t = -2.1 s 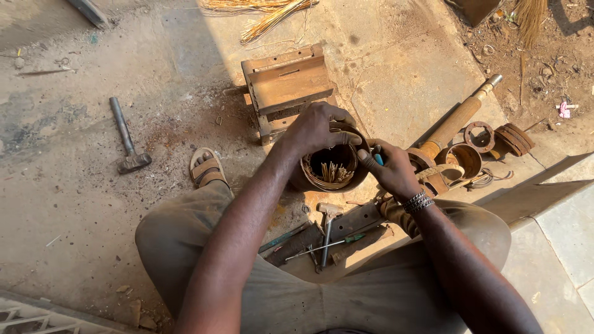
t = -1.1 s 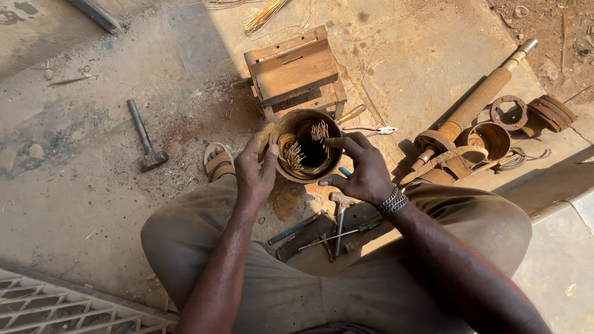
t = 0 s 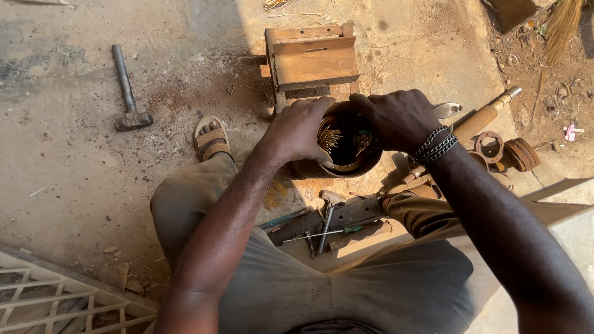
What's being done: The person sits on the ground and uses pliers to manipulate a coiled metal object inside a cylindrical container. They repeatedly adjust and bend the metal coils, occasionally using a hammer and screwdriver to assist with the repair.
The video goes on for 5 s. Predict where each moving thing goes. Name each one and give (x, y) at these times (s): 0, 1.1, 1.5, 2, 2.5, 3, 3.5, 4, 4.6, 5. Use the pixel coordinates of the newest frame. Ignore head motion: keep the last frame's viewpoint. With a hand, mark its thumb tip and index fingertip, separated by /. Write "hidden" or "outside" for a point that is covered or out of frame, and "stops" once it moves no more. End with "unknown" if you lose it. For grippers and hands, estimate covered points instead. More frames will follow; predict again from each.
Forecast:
rusty cylindrical motor casing with copper coils: (345, 142) (352, 155) (347, 162) (341, 146) (336, 141) (341, 142) (336, 141) (344, 141) (354, 139) (352, 138)
teal-handled cutting pliers: hidden (374, 136) (376, 146) (361, 124) (368, 122) (432, 157) (419, 155) (405, 159) (393, 143) (382, 139)
left hand: (331, 161)/(330, 104) (325, 125)/(331, 113) (340, 125)/(346, 112) (328, 126)/(328, 100) (329, 123)/(326, 92) (329, 163)/(349, 102) (332, 142)/(334, 111) (329, 162)/(327, 146) (344, 141)/(336, 137) (342, 146)/(328, 136)
right hand: (361, 141)/(355, 102) (362, 142)/(370, 131) (360, 152)/(378, 146) (353, 125)/(367, 117) (356, 125)/(366, 111) (466, 122)/(483, 129) (437, 151)/(451, 123) (409, 175)/(452, 124) (405, 160)/(440, 114) (390, 149)/(414, 107)

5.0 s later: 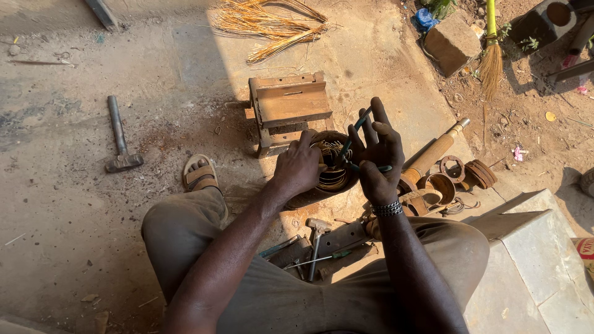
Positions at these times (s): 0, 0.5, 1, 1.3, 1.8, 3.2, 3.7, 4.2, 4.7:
rusty cylindrical motor casing with copper coils: (331, 163) (333, 164) (329, 168) (328, 166) (332, 165) (327, 169) (322, 172) (330, 171) (329, 169)
teal-handled cutting pliers: (355, 154) (353, 149) (345, 152) (352, 158) (359, 164) (369, 166) (388, 152) (366, 155) (356, 155)
left hand: (323, 171)/(310, 163) (319, 177)/(310, 165) (316, 181)/(313, 170) (316, 176)/(313, 167) (325, 167)/(316, 156) (314, 163)/(314, 160) (317, 187)/(312, 177) (311, 185)/(315, 175) (313, 181)/(317, 168)
right hand: (363, 163)/(376, 125) (363, 157)/(372, 122) (357, 147)/(360, 107) (381, 115)/(371, 120) (334, 170)/(358, 136) (347, 156)/(352, 140) (420, 122)/(427, 131) (382, 160)/(391, 116) (364, 166)/(365, 135)

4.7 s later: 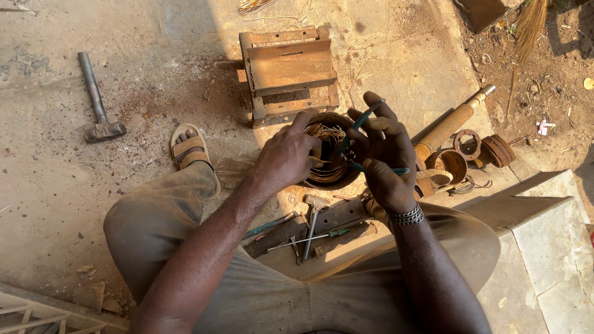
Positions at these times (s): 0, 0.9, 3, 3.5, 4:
teal-handled cutting pliers: (358, 148) (404, 144) hidden (376, 304) (361, 325)
left hand: (310, 164)/(315, 149) (305, 159)/(317, 133) unknown
right hand: (367, 162)/(371, 123) (367, 134)/(379, 117) (370, 311)/(383, 318) (365, 307)/(377, 305) (360, 327)/(368, 320)

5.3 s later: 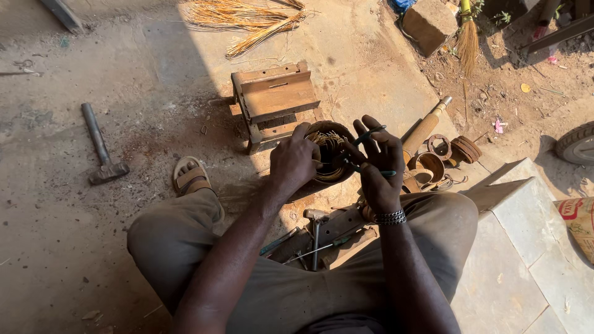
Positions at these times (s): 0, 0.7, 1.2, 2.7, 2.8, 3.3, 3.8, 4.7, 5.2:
teal-handled cutting pliers: (362, 156) (370, 145) (353, 141) hidden hidden hidden hidden hidden outside
left hand: (318, 164)/(312, 160) (304, 153)/(319, 133) (304, 157)/(316, 127) unknown
right hand: (362, 163)/(370, 137) (340, 149)/(364, 115) (341, 140)/(349, 129) outside outside outside/(510, 321) outside unknown

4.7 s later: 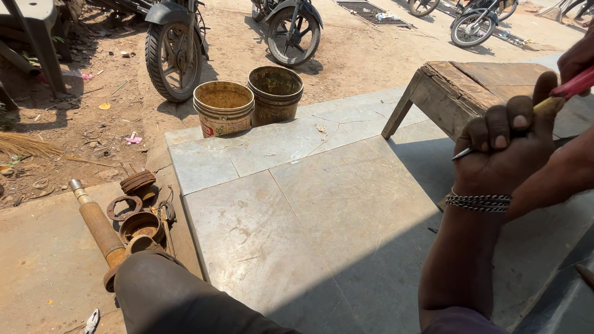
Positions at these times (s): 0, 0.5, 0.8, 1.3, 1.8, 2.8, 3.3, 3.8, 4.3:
red-handled screwdriver with yellow shaft: (551, 102) (301, 210) (272, 239) (256, 257) outside outside outside outside outside
left hand: (247, 213)/(241, 204) outside outside outside outside outside outside outside outside
right hand: (553, 107)/(530, 88) (285, 212)/(283, 198) (250, 235)/(248, 223) (234, 261)/(228, 247) outside outside outside outside outside

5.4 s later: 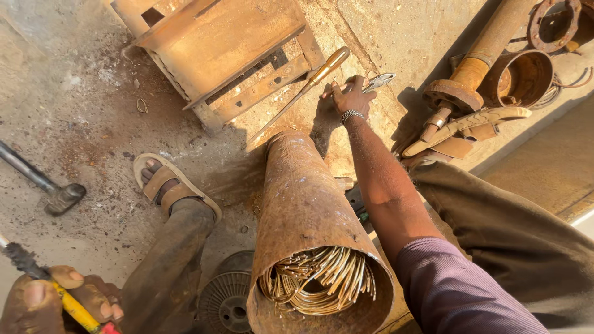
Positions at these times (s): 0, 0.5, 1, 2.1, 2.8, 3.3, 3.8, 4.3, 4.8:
red-handled screwdriver with yellow shaft: (88, 318) (155, 306) outside outside outside outside outside outside outside
pinkish-red-handled combination pliers: (371, 84) (413, 64) outside outside outside outside outside outside outside
left hand: (32, 282)/(77, 268) (97, 254)/(142, 258) outside outside outside outside outside outside outside
right hand: (329, 83)/(356, 71) (392, 86)/(422, 43) (403, 324)/(442, 324) outside outside outside outside outside outside

